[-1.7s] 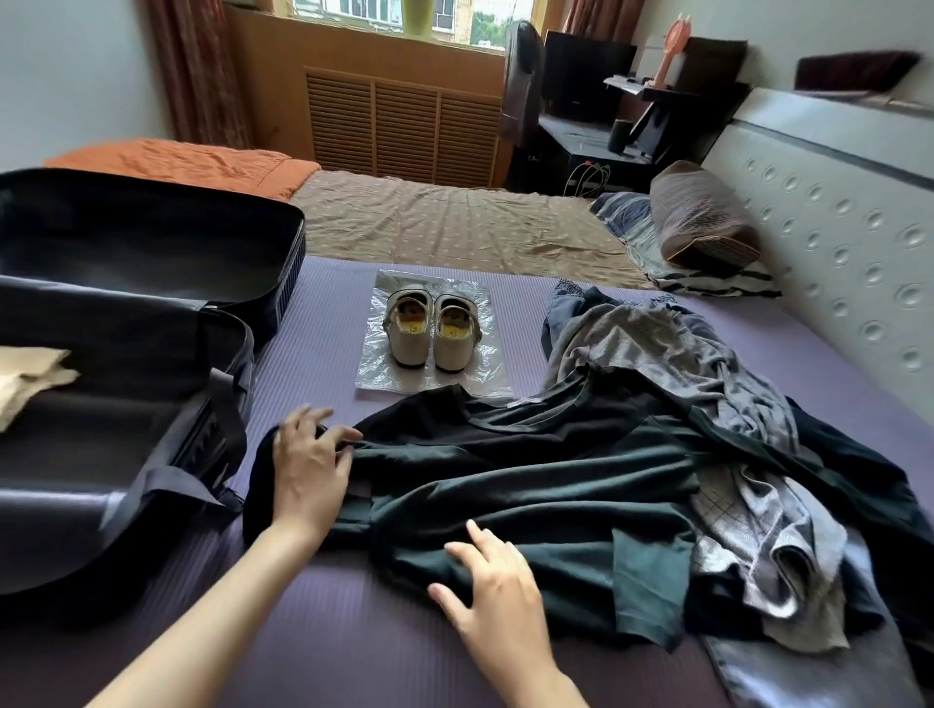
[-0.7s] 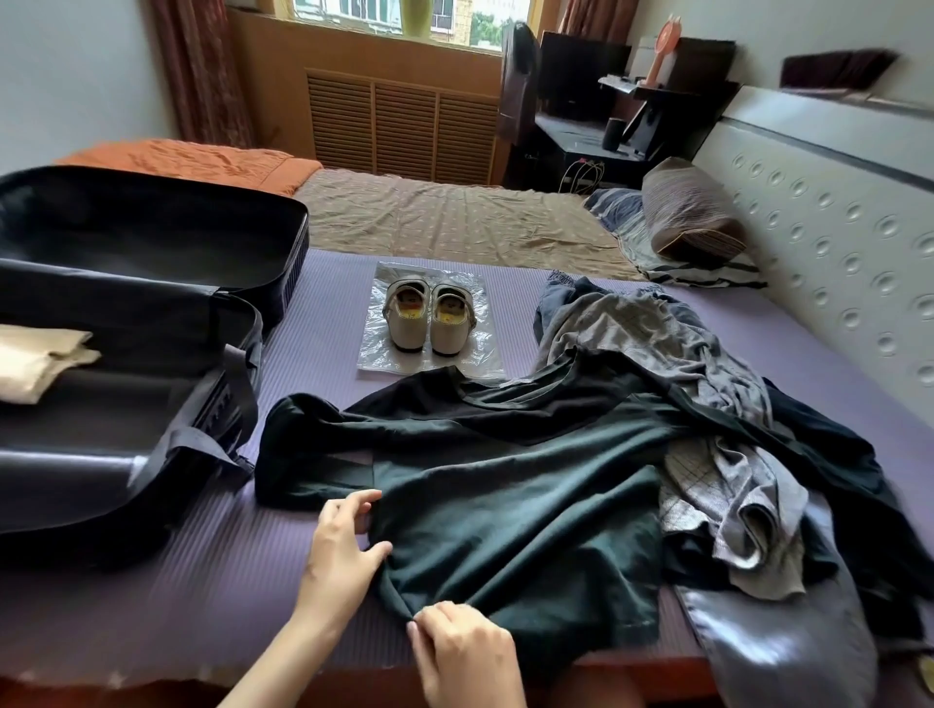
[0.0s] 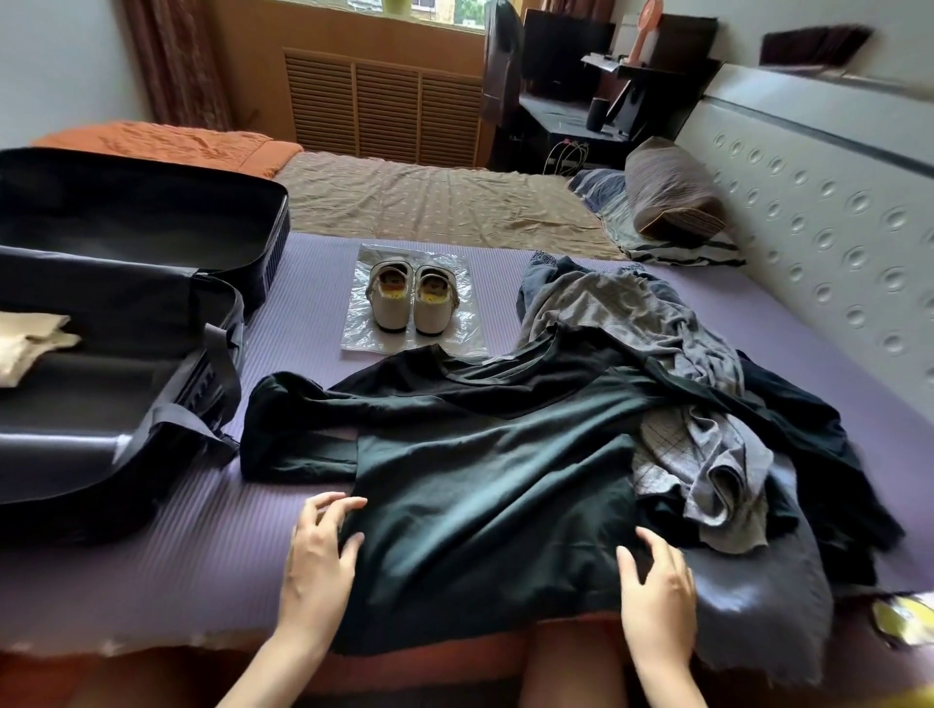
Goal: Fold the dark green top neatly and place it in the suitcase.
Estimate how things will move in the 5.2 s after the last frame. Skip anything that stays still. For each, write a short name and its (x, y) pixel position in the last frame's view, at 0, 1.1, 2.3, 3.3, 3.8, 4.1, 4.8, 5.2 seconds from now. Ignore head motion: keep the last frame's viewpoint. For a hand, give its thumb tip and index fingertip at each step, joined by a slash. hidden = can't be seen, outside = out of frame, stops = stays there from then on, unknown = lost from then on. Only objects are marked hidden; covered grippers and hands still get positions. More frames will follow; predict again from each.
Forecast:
dark green long-sleeved top: (496, 479) (499, 482) (481, 454) (450, 438) (466, 443) (463, 441) (456, 428) (456, 420)
left hand: (356, 544)/(362, 505) (368, 500)/(382, 480) (350, 367)/(346, 366) (356, 342)/(362, 330) (367, 327)/(355, 316) (362, 323)/(353, 320) (355, 301)/(338, 293) (411, 366)/(389, 349)
right hand: (618, 557)/(636, 536) (595, 547)/(601, 512) (419, 339)/(419, 335) (449, 304)/(448, 296) (515, 336)/(521, 334) (503, 330)/(508, 326) (504, 292)/(508, 288) (511, 335)/(527, 313)

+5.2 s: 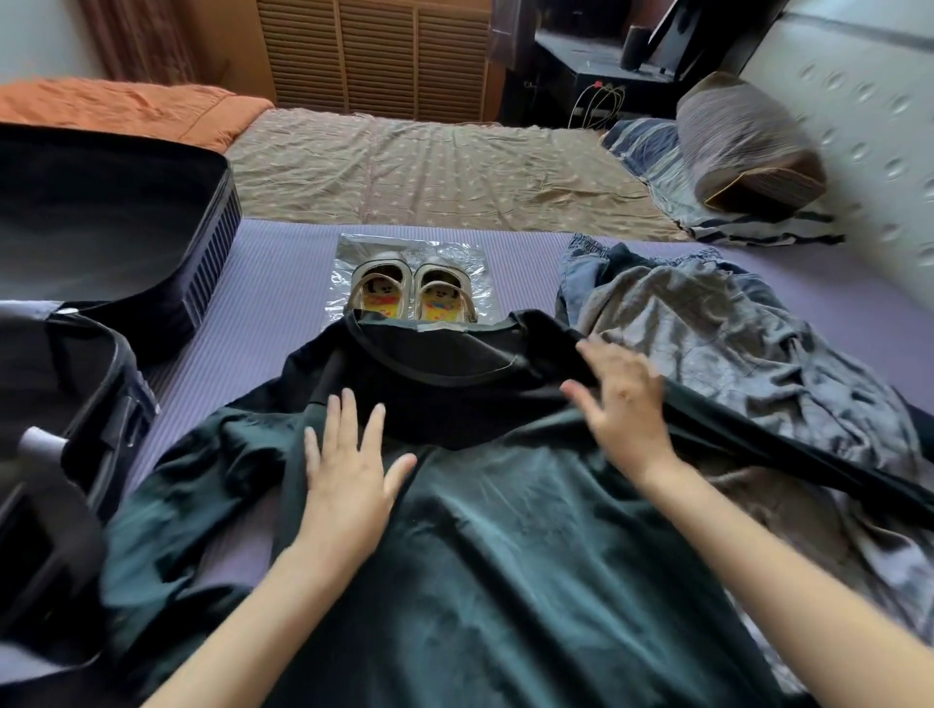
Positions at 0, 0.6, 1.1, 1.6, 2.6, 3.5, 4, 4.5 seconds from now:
dark green long-sleeved top: (482, 526) (484, 554) (491, 610) (494, 633) (505, 647) (496, 619) outside (494, 655)
left hand: (409, 443)/(377, 408) (405, 526)/(370, 472) outside/(420, 676) outside outside (202, 692)/(205, 689) (118, 644)/(147, 620) (258, 658)/(241, 594)
right hand: (562, 387)/(582, 346) (568, 524)/(572, 443) outside/(586, 604) outside outside outside outside/(281, 668) (456, 600)/(440, 609)

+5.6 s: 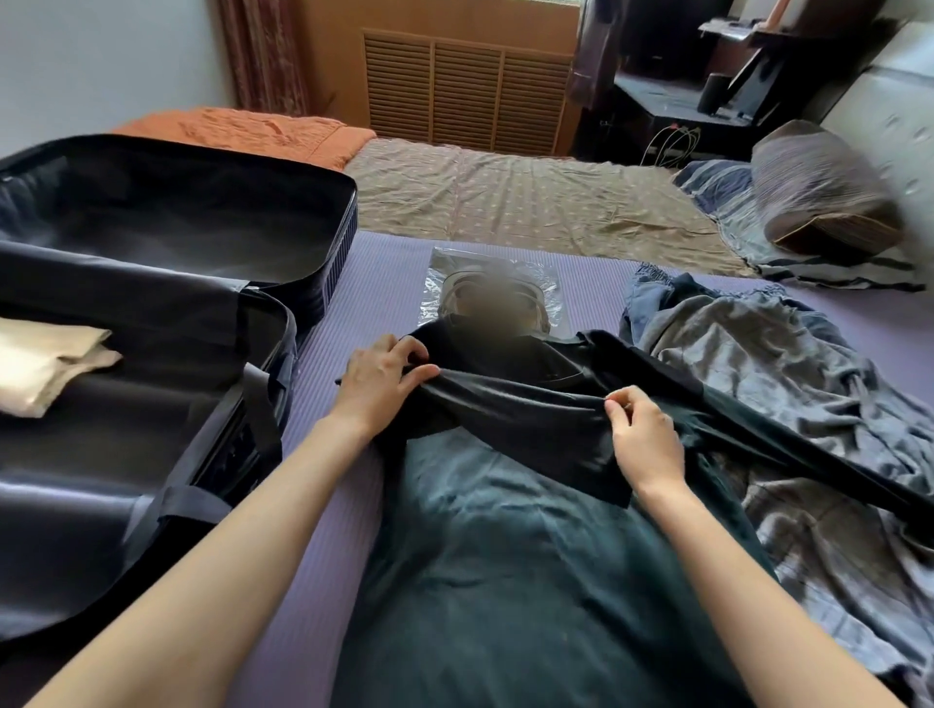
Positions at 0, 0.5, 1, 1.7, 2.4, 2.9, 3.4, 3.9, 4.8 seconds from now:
dark green long-sleeved top: (540, 526) (545, 516) (538, 506) (544, 496) (543, 504) (537, 492) (540, 496) (537, 510) (555, 530)
left hand: (432, 363)/(422, 352) (388, 391)/(386, 371) (399, 345)/(383, 362) (401, 437)/(365, 417) (352, 445)/(363, 435) (346, 450)/(353, 444) (381, 440)/(383, 420) (350, 462)/(345, 435) (341, 537)/(346, 530)
right hand: (610, 403)/(605, 406) (536, 479)/(556, 451) (619, 365)/(611, 375) (473, 418)/(474, 414) (403, 391)/(405, 387) (371, 337)/(378, 335) (402, 401)/(405, 383) (401, 492)/(411, 458) (386, 696)/(408, 632)

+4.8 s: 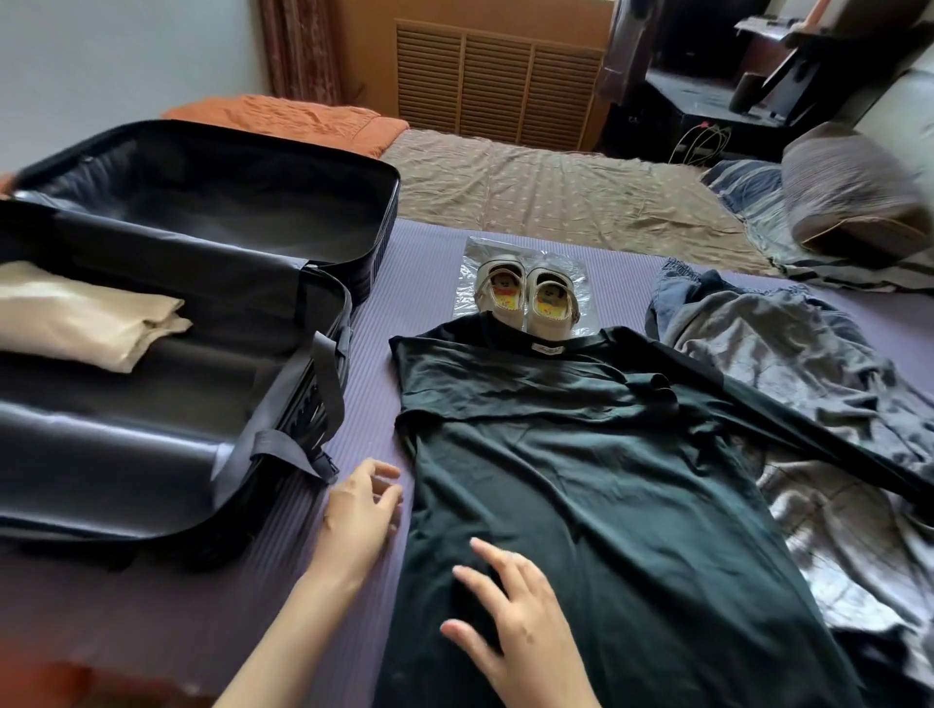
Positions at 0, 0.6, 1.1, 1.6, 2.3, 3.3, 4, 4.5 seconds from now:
dark green long-sleeved top: (584, 496) (588, 524) (591, 537) (592, 538) (585, 536) (591, 533) (609, 506) (583, 514)
left hand: (393, 491)/(398, 485) (415, 626)/(392, 584) (410, 636)/(384, 598) (412, 670)/(374, 621) (495, 654)/(487, 589) (581, 514)/(594, 486) (711, 474)/(703, 460) (709, 505)/(710, 511)
right hand: (439, 621)/(453, 573) outside/(443, 643) (468, 689)/(467, 607) (468, 695)/(470, 616) (613, 643)/(619, 565) (796, 524)/(798, 495) (914, 446)/(911, 475) (752, 505)/(734, 481)

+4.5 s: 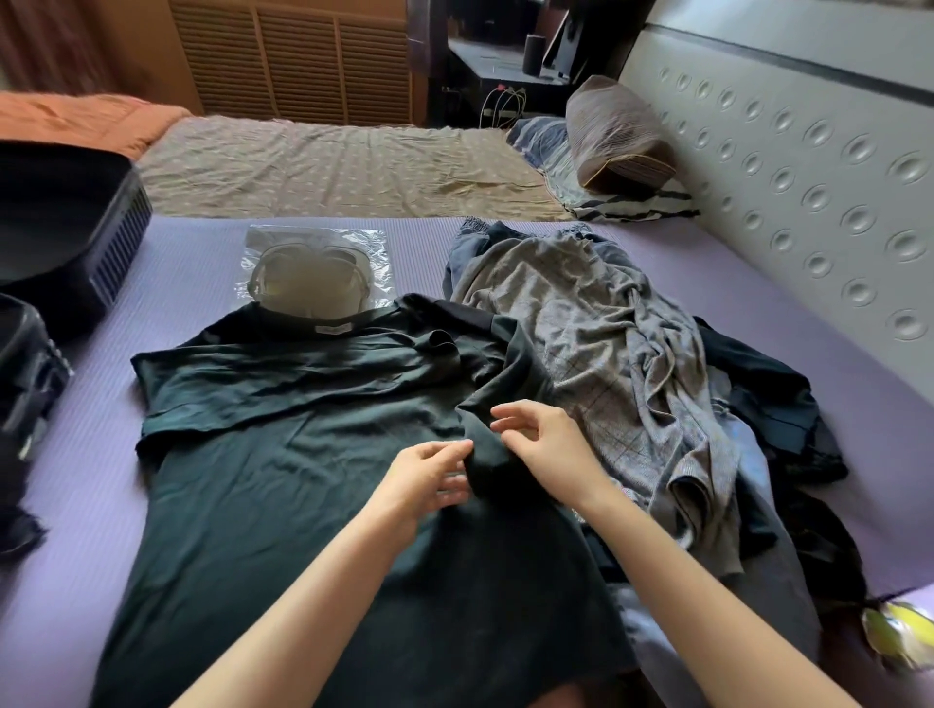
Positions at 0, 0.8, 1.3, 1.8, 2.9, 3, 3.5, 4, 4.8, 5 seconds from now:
dark green long-sleeved top: (358, 489) (354, 485) (354, 476) (355, 473) stops
left hand: (470, 444)/(477, 448) (383, 459)/(371, 455) (346, 429)/(356, 419) (351, 406)/(359, 412) (312, 347)/(311, 351) (314, 348)/(312, 352) (317, 379)/(305, 380) (243, 353)/(246, 344) (211, 369)/(214, 340) (228, 380)/(231, 355)
right hand: (505, 432)/(492, 414) (455, 393)/(442, 369) (493, 327)/(486, 326) (471, 324)/(468, 342) (469, 304)/(489, 319) (467, 307)/(486, 318) (460, 313)/(467, 314) (452, 321)/(458, 301) (474, 380)/(474, 377) (459, 337)/(455, 335)

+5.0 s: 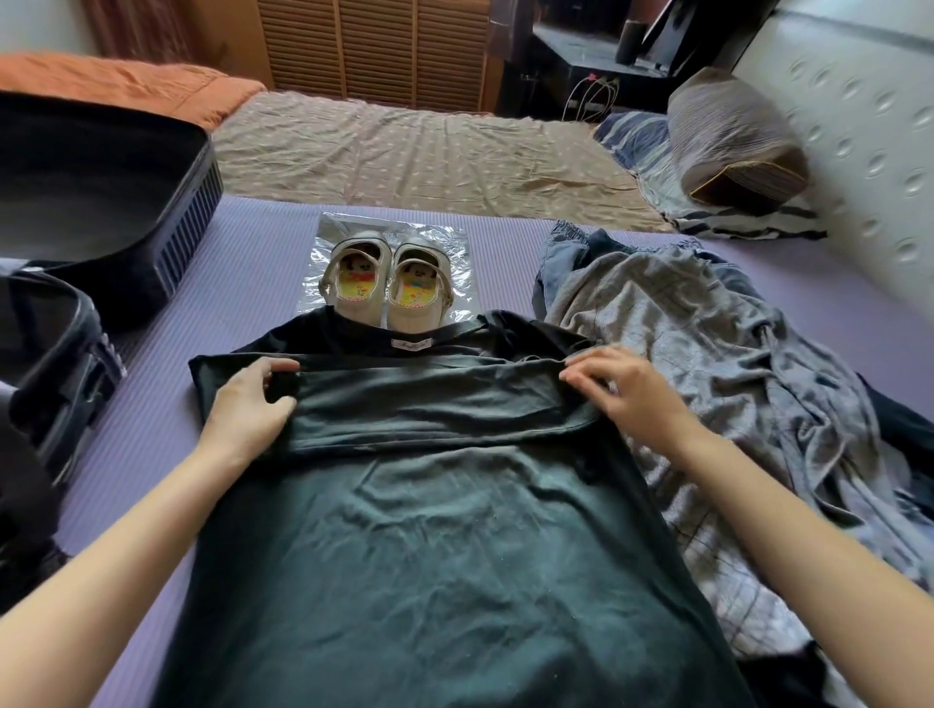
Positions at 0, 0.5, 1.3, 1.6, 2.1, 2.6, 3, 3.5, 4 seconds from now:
left hand: (291, 398)/(296, 367) (277, 379)/(284, 363) (338, 404)/(342, 371) (362, 426)/(343, 375) (291, 383)/(277, 354) (272, 369)/(270, 348) (252, 430)/(194, 390) (231, 448)/(198, 448) (218, 446)/(200, 447)
right hand: (568, 374)/(560, 370) (568, 341)/(571, 336) (566, 352)/(561, 348) (530, 397)/(538, 358) (515, 398)/(532, 353) (445, 417)/(453, 372) (407, 448)/(414, 396) (343, 433)/(358, 398) (214, 375)/(264, 371)

